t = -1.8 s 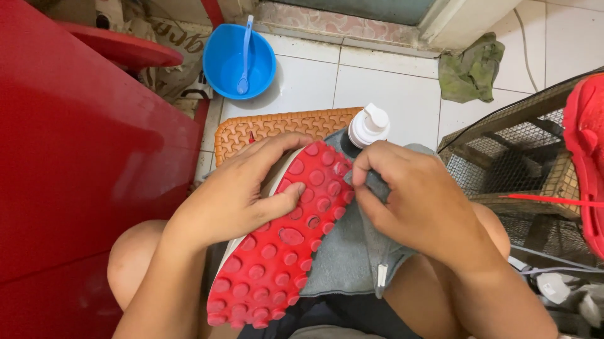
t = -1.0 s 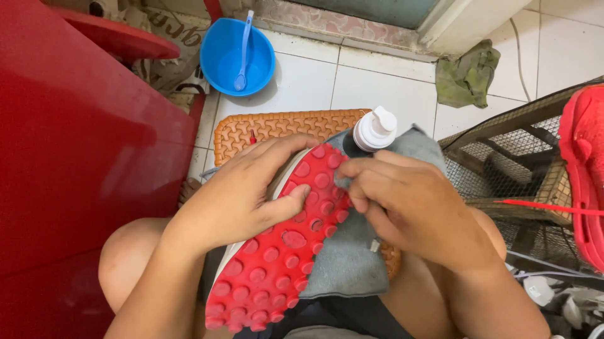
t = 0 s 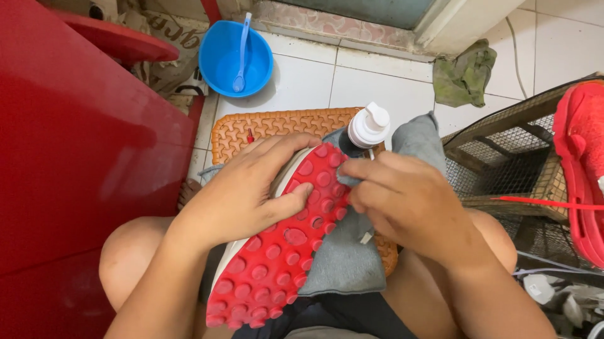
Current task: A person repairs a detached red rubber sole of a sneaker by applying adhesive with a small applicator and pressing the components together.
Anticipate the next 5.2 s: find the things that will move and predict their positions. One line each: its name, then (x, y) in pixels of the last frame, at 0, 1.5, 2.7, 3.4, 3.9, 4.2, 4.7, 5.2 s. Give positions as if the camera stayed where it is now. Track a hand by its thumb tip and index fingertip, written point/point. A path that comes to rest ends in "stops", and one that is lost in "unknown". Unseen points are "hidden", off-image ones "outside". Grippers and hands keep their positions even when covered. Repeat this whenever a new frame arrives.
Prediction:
sneaker with red studded sole and white midsole: (279, 235) (277, 236) (276, 236) (275, 236) (278, 236) (286, 234) (278, 230) (292, 269)
small gray cloth with white tag: (408, 155) (365, 234) (353, 227) (365, 229) (370, 225) (421, 248) (471, 301) (419, 276)
left hand: (302, 194)/(313, 140) (299, 195)/(310, 143) (296, 195)/(310, 142) (296, 194)/(309, 142) (296, 194)/(308, 141) (300, 186)/(300, 148) (286, 175)/(297, 154) (304, 218)/(327, 191)
right hand: (353, 196)/(363, 201) (350, 197)/(360, 199) (341, 184)/(356, 190) (353, 185)/(365, 187) (364, 186)/(364, 178) (410, 200)/(426, 198) (495, 261)/(516, 214) (430, 223)/(432, 210)

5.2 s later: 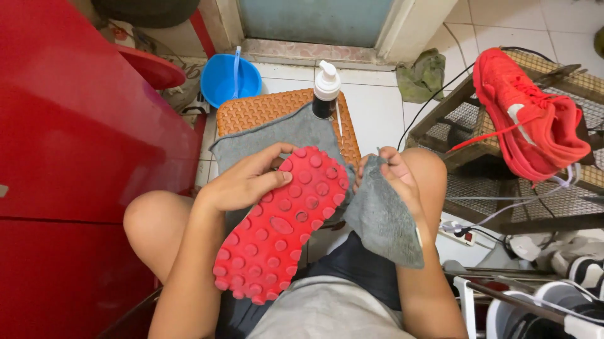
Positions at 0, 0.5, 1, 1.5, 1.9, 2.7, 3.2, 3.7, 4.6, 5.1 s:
sneaker with red studded sole and white midsole: (278, 224) (279, 222) (279, 235) (278, 249) (280, 259) (275, 264) (282, 281) stops
small gray cloth with white tag: (382, 215) (360, 207) (351, 233) (358, 252) (362, 265) (375, 258) (376, 281) (358, 285) (354, 290) (355, 294)
left hand: (282, 178)/(299, 158) (276, 178)/(293, 158) (279, 195)/(299, 172) (284, 208)/(308, 192) (288, 220)/(309, 212) (285, 222)/(308, 215) (287, 255)/(319, 227) (288, 256)/(321, 227) (288, 259)/(321, 229) (289, 261)/(320, 231)
right hand: (381, 169)/(382, 160) (364, 174)/(364, 163) (355, 194)/(354, 184) (357, 213)/(356, 202) (357, 225)/(355, 214) (380, 223)/(382, 212) (384, 252)/(381, 238) (354, 268)/(346, 255) (352, 269)/(341, 257) (349, 278)/(339, 266)

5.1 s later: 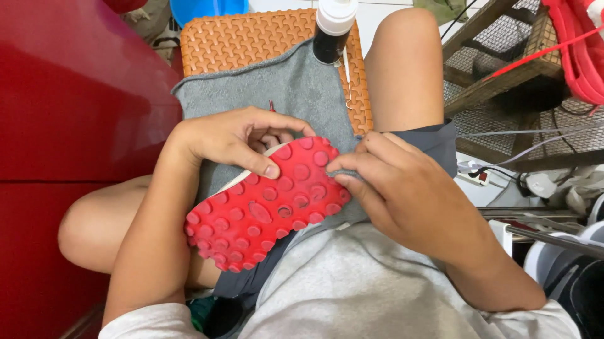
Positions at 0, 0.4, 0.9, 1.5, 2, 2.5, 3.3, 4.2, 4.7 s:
sneaker with red studded sole and white midsole: (268, 204) (268, 206) (264, 207) (267, 204) (265, 199) (264, 200) (262, 185) (271, 144) (262, 135)
small gray cloth with white tag: (353, 202) (354, 203) (344, 210) (352, 201) (361, 210) (337, 197) (350, 166) (360, 155) (317, 106)
left hand: (271, 177)/(311, 142) (273, 176)/(313, 142) (273, 175)/(312, 142) (276, 168)/(312, 136) (272, 162)/(307, 130) (272, 159)/(306, 128) (271, 137)/(299, 118) (256, 91)/(256, 43) (252, 66)/(240, 45)
right hand: (345, 183)/(332, 170) (346, 182)/(335, 172) (332, 196)/(318, 178) (353, 202)/(347, 188) (361, 165)/(360, 153) (333, 185)/(333, 176) (338, 177)/(341, 138) (376, 126)/(383, 93) (291, 116)/(277, 86)

